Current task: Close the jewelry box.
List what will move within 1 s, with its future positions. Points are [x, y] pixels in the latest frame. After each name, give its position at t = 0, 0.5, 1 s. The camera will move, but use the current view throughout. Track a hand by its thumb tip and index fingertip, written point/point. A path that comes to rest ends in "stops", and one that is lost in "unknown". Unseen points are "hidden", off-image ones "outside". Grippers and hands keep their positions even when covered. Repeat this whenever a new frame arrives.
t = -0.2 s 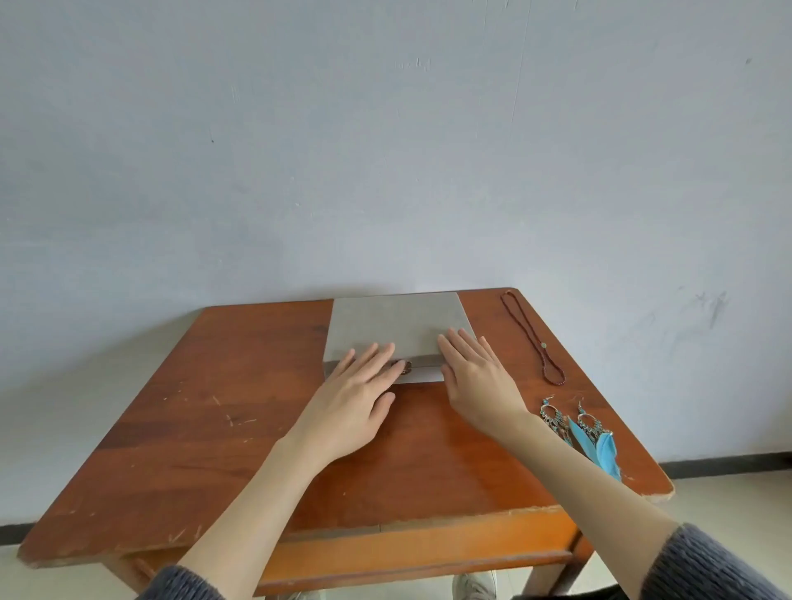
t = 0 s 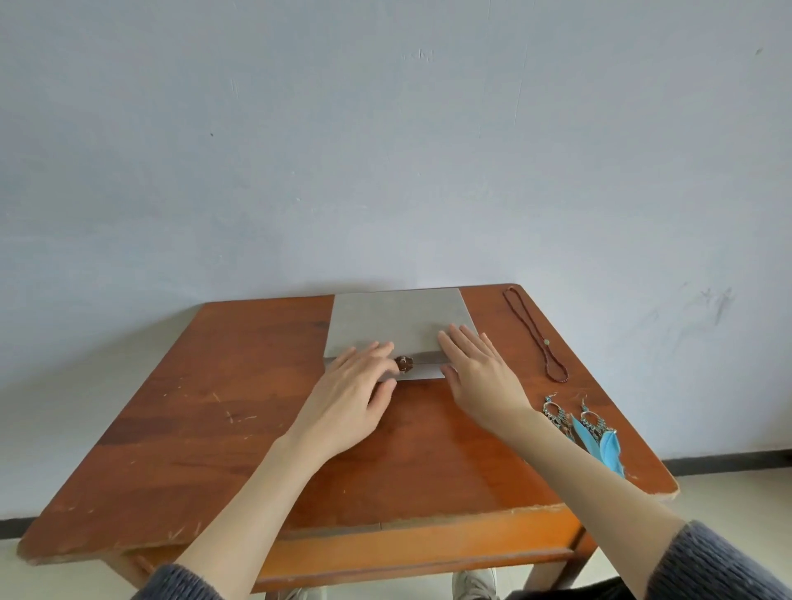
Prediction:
gray jewelry box: [400, 332] [395, 319] [389, 302]
left hand: [396, 375]/[402, 360] [392, 339]/[382, 328] [385, 314]/[383, 288]
right hand: [449, 368]/[443, 335] [428, 347]/[437, 328] [413, 321]/[419, 291]

